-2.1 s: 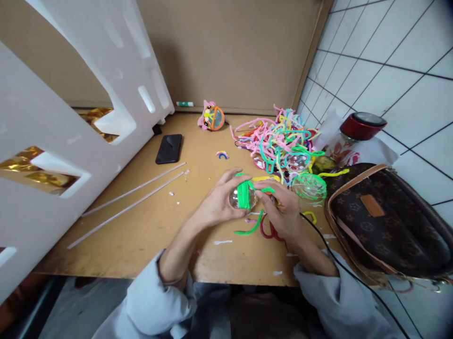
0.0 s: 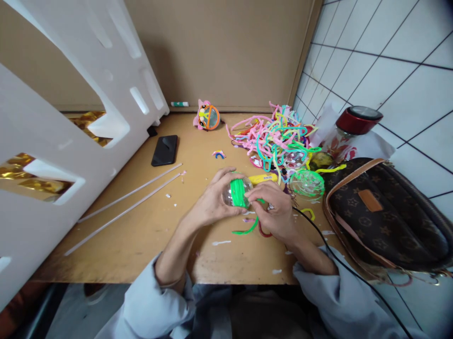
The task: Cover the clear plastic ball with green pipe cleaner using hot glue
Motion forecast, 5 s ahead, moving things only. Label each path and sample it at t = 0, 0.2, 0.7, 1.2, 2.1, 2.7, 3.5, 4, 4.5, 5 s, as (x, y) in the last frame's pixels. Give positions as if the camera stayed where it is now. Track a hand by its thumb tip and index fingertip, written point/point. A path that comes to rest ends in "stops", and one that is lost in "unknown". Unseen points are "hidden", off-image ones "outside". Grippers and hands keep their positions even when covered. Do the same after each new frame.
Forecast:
left hand: (248, 210)/(245, 180) (248, 212)/(245, 179) (239, 186)/(243, 180) (238, 181)/(243, 180) (242, 192)/(242, 180) (241, 196)/(244, 181) (246, 195)/(246, 180) (247, 195)/(244, 179) (247, 197)/(234, 166) (247, 198)/(236, 168)
right hand: (254, 198)/(247, 206) (253, 199)/(246, 206) (252, 198)/(247, 208) (253, 199)/(244, 208) (247, 202)/(244, 209) (248, 199)/(234, 190) (256, 198)/(238, 182) (253, 199)/(239, 182) (259, 198)/(241, 179) (241, 199)/(239, 184)

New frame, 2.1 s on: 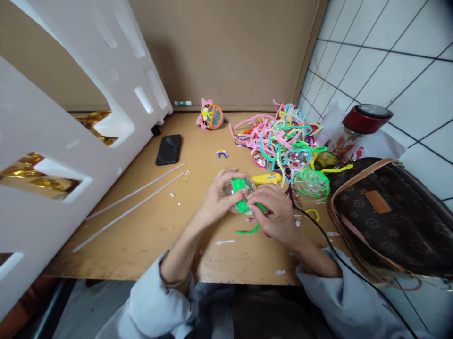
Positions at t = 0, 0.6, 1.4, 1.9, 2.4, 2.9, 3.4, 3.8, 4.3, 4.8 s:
left hand: (245, 192)/(246, 180) (244, 196)/(248, 181) (249, 195)/(250, 180) (250, 195)/(248, 178) (251, 197)/(238, 166) (251, 198)/(240, 168) (250, 197)/(239, 167) (250, 196)/(240, 170) (251, 197)/(241, 170) (252, 201)/(244, 171)
right hand: (250, 202)/(248, 209) (251, 199)/(238, 190) (260, 198)/(241, 182) (257, 199)/(243, 182) (262, 198)/(245, 179) (245, 199)/(242, 184) (252, 198)/(241, 188) (266, 194)/(249, 174) (266, 195)/(250, 177) (263, 198)/(251, 172)

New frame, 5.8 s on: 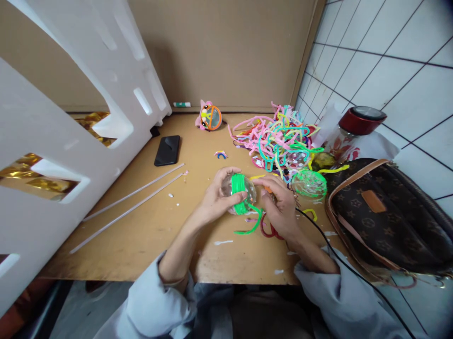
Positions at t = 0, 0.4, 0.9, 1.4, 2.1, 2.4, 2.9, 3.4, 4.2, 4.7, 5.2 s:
left hand: (245, 194)/(239, 173) (244, 191)/(236, 173) (244, 191)/(236, 175) (243, 191)/(239, 177) (245, 188)/(244, 182) (247, 191)/(246, 179) (250, 216)/(244, 178) (249, 208)/(247, 177) (251, 207)/(249, 177) (250, 204)/(246, 175) (248, 202)/(244, 174)
right hand: (264, 191)/(250, 185) (249, 203)/(247, 208) (248, 204)/(244, 209) (247, 204)/(244, 209) (249, 202)/(246, 208) (252, 200)/(249, 208) (252, 200)/(248, 206) (251, 198)/(247, 200) (268, 185)/(257, 186) (259, 190)/(254, 191) (257, 194)/(252, 200)

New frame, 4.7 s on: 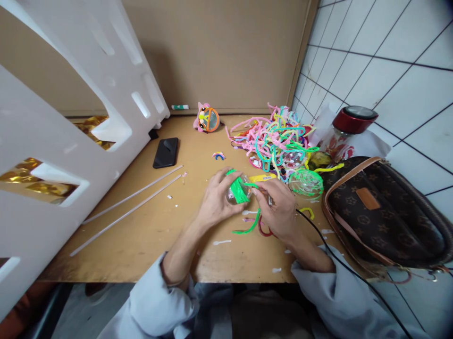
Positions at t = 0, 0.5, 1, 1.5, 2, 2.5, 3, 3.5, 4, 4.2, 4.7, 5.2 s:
yellow hot glue gun: (265, 178) (265, 178) (265, 178) (265, 178) (265, 178) (265, 178) (265, 178) (265, 178) (264, 180) (264, 180) (275, 167) (272, 169)
left hand: (247, 203)/(243, 175) (246, 202)/(241, 174) (245, 204)/(243, 175) (244, 203)/(243, 175) (243, 202)/(242, 174) (243, 203)/(243, 175) (244, 203)/(245, 176) (242, 203)/(244, 175) (241, 199)/(236, 172) stops
right hand: (255, 189)/(251, 190) (254, 193)/(249, 199) (249, 199)/(245, 204) (251, 198)/(249, 206) (249, 198)/(253, 203) (260, 188)/(259, 198) (247, 195)/(252, 204) (255, 190)/(254, 204) (257, 186)/(270, 183) (260, 186)/(271, 178) (276, 177)/(292, 155) (272, 181)/(291, 153)

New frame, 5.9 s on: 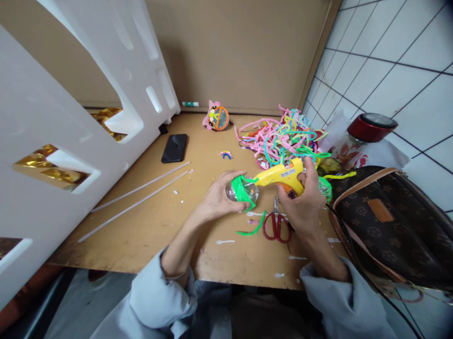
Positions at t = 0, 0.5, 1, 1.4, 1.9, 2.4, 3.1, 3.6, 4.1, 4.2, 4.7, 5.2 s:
yellow hot glue gun: (282, 173) (282, 173) (283, 174) (282, 173) (282, 172) (283, 172) (283, 173) (275, 180) stops
left hand: (249, 207)/(248, 174) (249, 206)/(248, 176) (249, 206)/(249, 176) (249, 206)/(249, 175) (249, 206)/(249, 175) (250, 207)/(249, 176) (250, 205)/(247, 175) (249, 207)/(251, 176) (251, 209)/(254, 180) stops
right hand: (282, 185)/(303, 158) (282, 186)/(301, 158) (282, 186)/(302, 157) (282, 186)/(302, 157) (282, 185)/(301, 157) (284, 185)/(299, 158) (284, 180)/(293, 166) (283, 184)/(283, 171) (269, 193)/(261, 191) (269, 194)/(262, 194) (260, 205)/(253, 204) (261, 205)/(253, 204)

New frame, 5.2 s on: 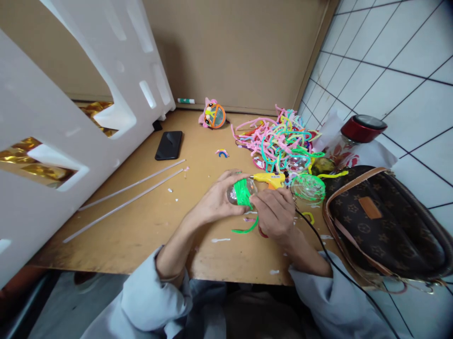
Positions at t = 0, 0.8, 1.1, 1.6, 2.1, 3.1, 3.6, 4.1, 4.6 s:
left hand: (248, 209)/(252, 179) (246, 210)/(244, 181) (245, 211)/(245, 182) (245, 210)/(244, 181) (245, 210)/(245, 182) (249, 210)/(244, 181) (244, 207)/(243, 182) (243, 197)/(244, 182) (244, 194)/(244, 181)

